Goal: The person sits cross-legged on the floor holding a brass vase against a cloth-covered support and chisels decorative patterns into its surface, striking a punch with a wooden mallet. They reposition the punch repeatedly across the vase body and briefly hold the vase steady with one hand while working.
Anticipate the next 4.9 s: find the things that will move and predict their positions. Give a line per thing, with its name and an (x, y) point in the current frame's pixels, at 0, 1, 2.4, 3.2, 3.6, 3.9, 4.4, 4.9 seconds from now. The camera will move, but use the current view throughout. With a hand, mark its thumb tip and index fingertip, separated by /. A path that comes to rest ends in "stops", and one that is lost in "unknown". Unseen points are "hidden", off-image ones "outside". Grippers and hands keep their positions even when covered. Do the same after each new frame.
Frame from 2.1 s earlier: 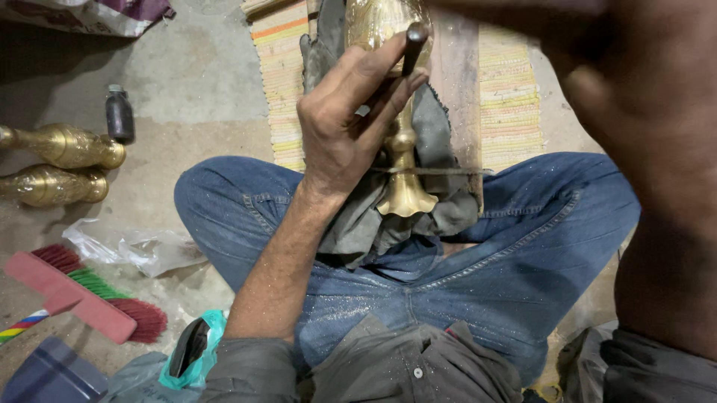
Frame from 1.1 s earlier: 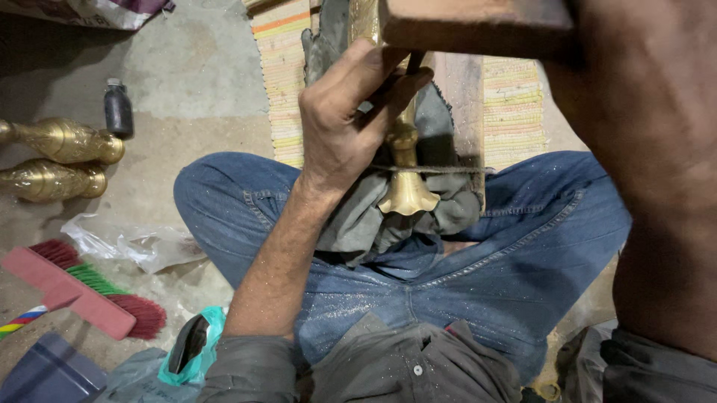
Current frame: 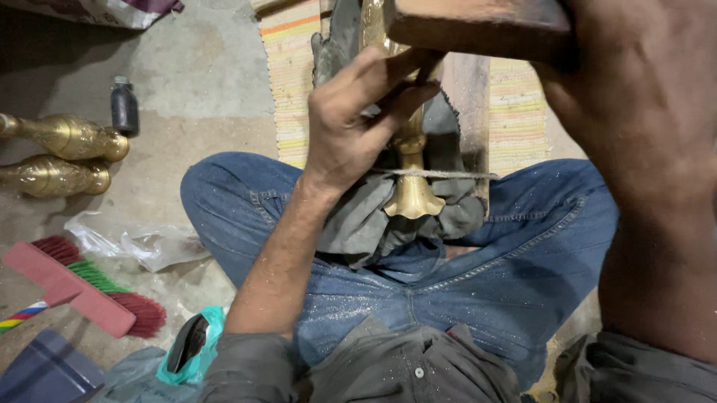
wooden block mallet: (493, 28) (518, 4) (487, 39) (579, 33) (528, 30) (567, 36) (481, 40) (508, 36)
right hand: (533, 50)/(557, 15) (488, 33)/outside (521, 54)/(538, 34) (536, 53)/(549, 34) (533, 53)/(545, 40) (530, 54)/(534, 48) (522, 53)/(540, 38) (527, 45)/(534, 26)

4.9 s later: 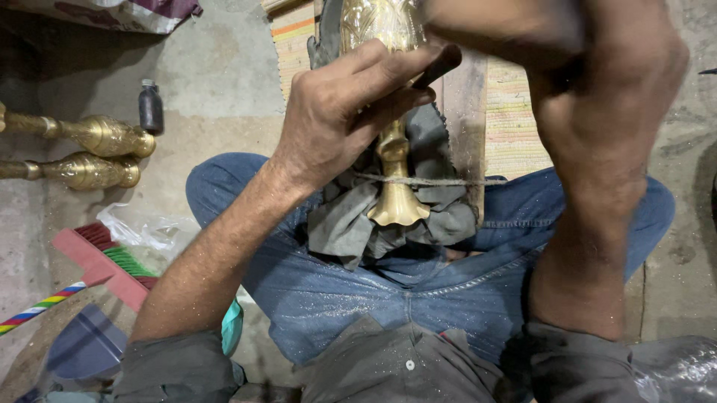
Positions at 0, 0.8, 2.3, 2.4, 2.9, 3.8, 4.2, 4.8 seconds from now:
dark metal punch: (422, 81) (415, 64) (426, 59) stops
wooden block mallet: (515, 30) (579, 22) (549, 27) (651, 34) (696, 41) (585, 35) (537, 39) (638, 49)
left hand: (421, 104)/(432, 58) (416, 87)/(418, 43) (432, 86)/(428, 34) (432, 85)/(432, 31) (432, 86)/(433, 36) (430, 90)/(431, 45) (430, 87)/(433, 38) (434, 90)/(435, 47)
right hand: (537, 40)/(542, 19) (568, 37)/(589, 55) (624, 60)/(627, 51) (632, 52)/(635, 49) (624, 40)/(630, 33) (601, 59)/(610, 35) (607, 63)/(618, 42) (610, 65)/(625, 42)

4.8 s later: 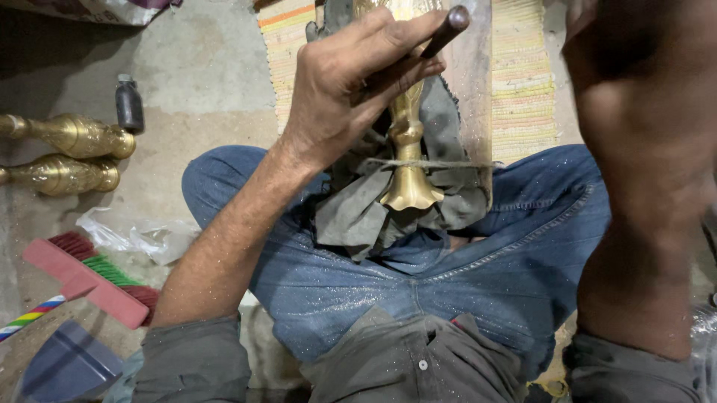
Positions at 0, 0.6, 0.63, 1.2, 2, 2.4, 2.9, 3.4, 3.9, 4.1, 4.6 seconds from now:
dark metal punch: (431, 49) (434, 42) (435, 43) (445, 45) (449, 40) (449, 42) (445, 42) stops
wooden block mallet: (627, 34) (573, 22) (565, 24) (674, 21) (681, 25) (604, 12) (692, 21) (686, 27) (697, 24) (657, 18) (682, 14)
left hand: (435, 78)/(438, 33) (443, 65)/(441, 14) (444, 68)/(443, 16) (451, 70)/(447, 20) (457, 66)/(461, 10) (455, 68)/(455, 11) (452, 70)/(452, 14) (450, 68)/(450, 10) (447, 70)/(448, 15) (451, 68)/(449, 12) (446, 68)/(443, 11)
right hand: (600, 51)/(616, 27) (598, 49)/(615, 14) (597, 48)/(614, 14) (629, 41)/(639, 55) (631, 42)/(640, 42) (628, 45)/(642, 44) (648, 53)/(646, 52) (637, 40)/(654, 31) (651, 52)/(651, 37) (640, 46)/(637, 38) (654, 39)/(645, 44)

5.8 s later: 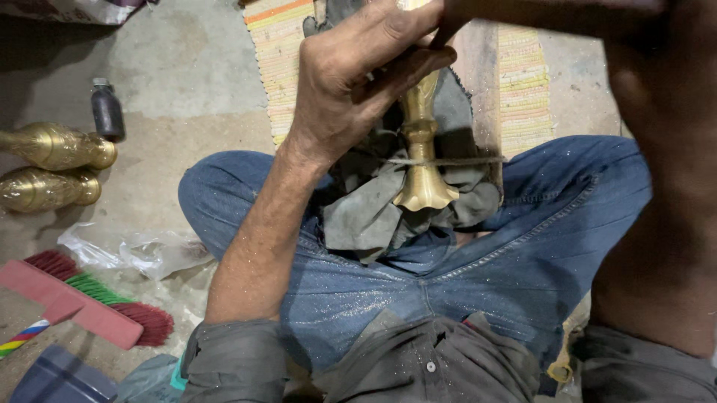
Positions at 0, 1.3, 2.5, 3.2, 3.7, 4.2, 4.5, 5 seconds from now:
dark metal punch: (439, 39) (436, 47) (413, 55) (416, 48) stops
wooden block mallet: (566, 16) (548, 20) (604, 21) (534, 16) (608, 30) (605, 32) (506, 30) (559, 37)
left hand: (446, 68)/(448, 11) (440, 74)/(444, 28) (419, 83)/(410, 35) (419, 80)/(415, 37) (421, 79)/(416, 31) (422, 79)/(417, 35) stops
right hand: (629, 48)/(637, 45) (637, 55)/(641, 40) (578, 36)/(599, 33) (566, 52)/(575, 53) (564, 40)/(576, 45) (570, 47)/(579, 44) (577, 56)/(585, 49) (575, 58)/(585, 40)

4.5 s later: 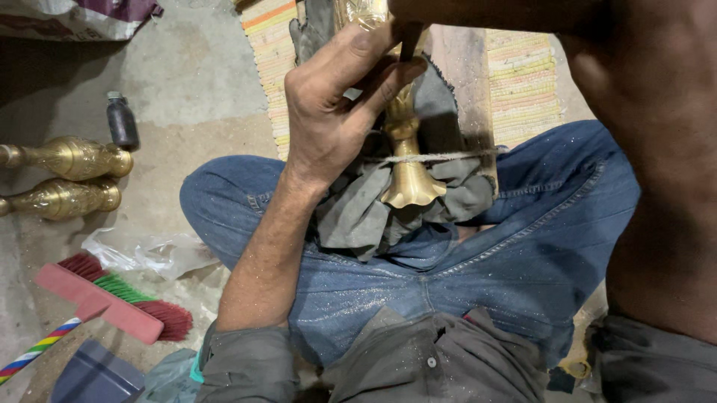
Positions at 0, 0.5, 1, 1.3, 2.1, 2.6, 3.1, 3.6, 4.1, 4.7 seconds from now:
dark metal punch: (408, 46) (408, 46) (410, 46) (411, 47) (416, 51) (420, 55) (417, 38) (420, 42) (417, 44) (416, 47)
wooden block mallet: (504, 13) (561, 17) (626, 23) (607, 24) (650, 21) (657, 24) outside outside outside outside
left hand: (415, 72)/(403, 27) (415, 74)/(406, 30) (414, 71)/(408, 24) (412, 71)/(408, 39) (419, 76)/(416, 27) (424, 77)/(422, 28) (431, 69)/(423, 21) (430, 73)/(419, 25) (427, 73)/(417, 23) (426, 70)/(415, 19)
right hand: (582, 35)/(590, 27) (580, 38)/(590, 18) (595, 36)/(588, 36) (584, 27)/(584, 20) (615, 30)/(615, 23) (617, 47)/(625, 26) (606, 29)/outside (588, 7)/outside outside (633, 9)/outside

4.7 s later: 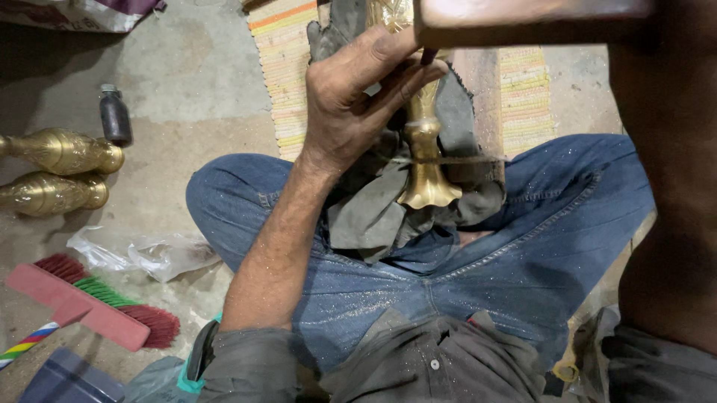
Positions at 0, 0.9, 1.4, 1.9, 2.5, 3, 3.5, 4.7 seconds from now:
dark metal punch: (428, 56) (427, 57) (430, 56) (434, 55) (431, 62) (428, 67) (290, 66) hidden
wooden block mallet: (536, 20) (531, 25) (541, 24) (612, 24) (527, 43) (587, 47) outside (430, 33)
engraved brass vase: (417, 69) (417, 69) (417, 69) (417, 69) (417, 69) (417, 69) (407, 60) (385, 86)
left hand: (435, 79)/(430, 29) (434, 78)/(433, 35) (434, 78)/(434, 31) (432, 80)/(434, 45) (435, 83)/(442, 44) (422, 85)/(428, 52) (306, 68)/(281, 32) (382, 78)/(364, 55)
right hand: (621, 35)/(639, 16) (617, 42)/(617, 31) (606, 43)/(622, 32) (607, 49)/(610, 35) (619, 75)/(627, 60) (572, 81)/(613, 52) (407, 49)/outside (557, 33)/(565, 26)

